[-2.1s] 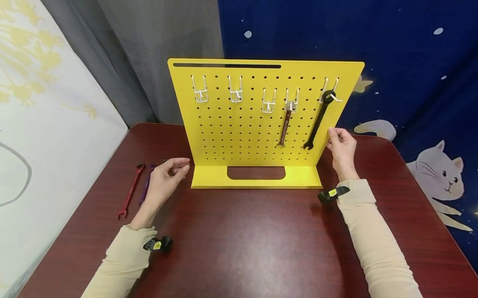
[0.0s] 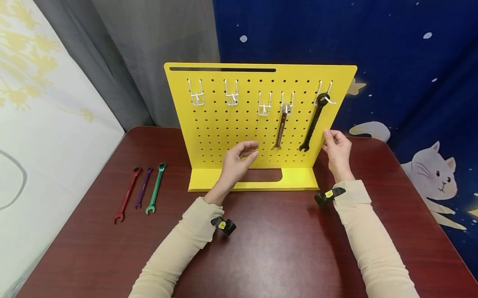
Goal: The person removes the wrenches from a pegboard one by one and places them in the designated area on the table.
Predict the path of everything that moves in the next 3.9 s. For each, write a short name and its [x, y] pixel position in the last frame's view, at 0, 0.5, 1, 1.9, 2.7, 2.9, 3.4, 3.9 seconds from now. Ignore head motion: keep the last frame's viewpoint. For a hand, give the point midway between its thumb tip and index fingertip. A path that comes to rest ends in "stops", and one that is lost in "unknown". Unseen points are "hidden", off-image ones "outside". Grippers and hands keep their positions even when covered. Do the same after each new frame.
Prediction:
silver combination wrench: [282, 128] [282, 128] [282, 128] [284, 129] [285, 130] [284, 132] [283, 135] [284, 140]
left hand: [254, 148] [265, 139] [272, 134] [279, 133] [282, 133] [281, 133] [281, 135] [281, 139]

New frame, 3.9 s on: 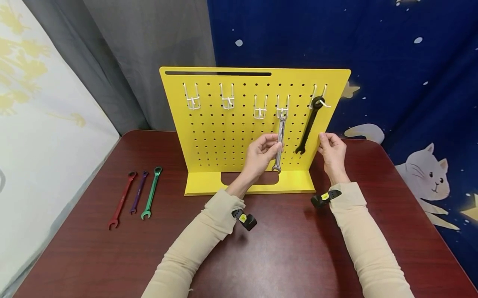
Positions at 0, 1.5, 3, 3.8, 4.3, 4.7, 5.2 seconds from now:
silver combination wrench: [280, 142] [248, 162] [193, 179] [154, 187] [132, 190] [120, 194] [108, 197]
left hand: [277, 141] [245, 161] [190, 175] [152, 182] [130, 184] [116, 188] [104, 192]

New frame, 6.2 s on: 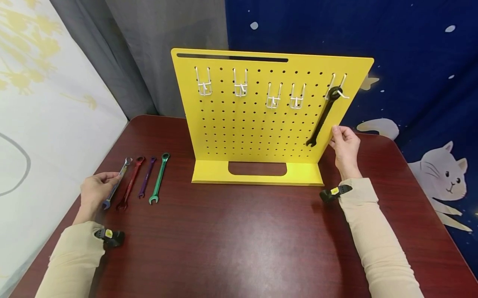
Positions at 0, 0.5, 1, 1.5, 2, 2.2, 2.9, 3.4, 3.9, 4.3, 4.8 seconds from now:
left hand: [114, 177] [113, 177] [114, 177] [113, 177] [113, 177] [113, 177] [120, 165] [149, 158] [171, 157] [187, 158] [207, 158]

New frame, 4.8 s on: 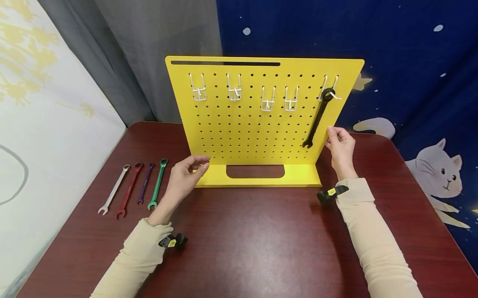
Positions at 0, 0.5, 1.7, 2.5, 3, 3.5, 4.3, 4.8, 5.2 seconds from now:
left hand: [204, 162] [223, 162] [259, 153] [273, 148] [278, 145] [285, 142] [296, 138] [300, 132] [303, 128]

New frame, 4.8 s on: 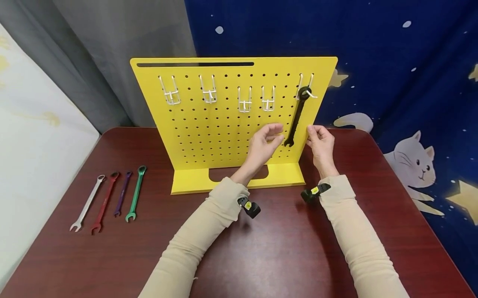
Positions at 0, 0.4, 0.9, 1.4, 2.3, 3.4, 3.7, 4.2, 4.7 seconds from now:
black combination wrench: [297, 118] [297, 118] [297, 118] [300, 118] [298, 122] [301, 129] [303, 131] [305, 135] [305, 137]
left hand: [279, 131] [282, 128] [289, 126] [294, 126] [294, 126] [297, 131] [299, 133] [302, 138] [301, 140]

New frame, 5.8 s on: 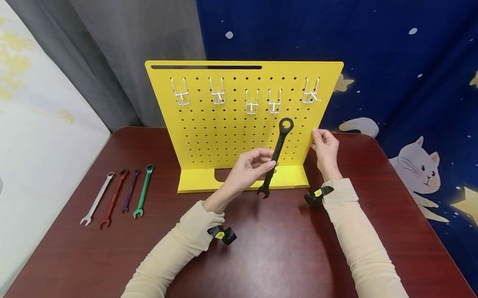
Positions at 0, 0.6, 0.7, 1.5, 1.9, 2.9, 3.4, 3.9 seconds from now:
black combination wrench: [275, 158] [255, 165] [253, 166] [226, 173] [211, 176] [173, 184] [156, 184] [142, 185]
left hand: [272, 161] [252, 167] [250, 168] [223, 175] [208, 177] [169, 185] [152, 185] [139, 184]

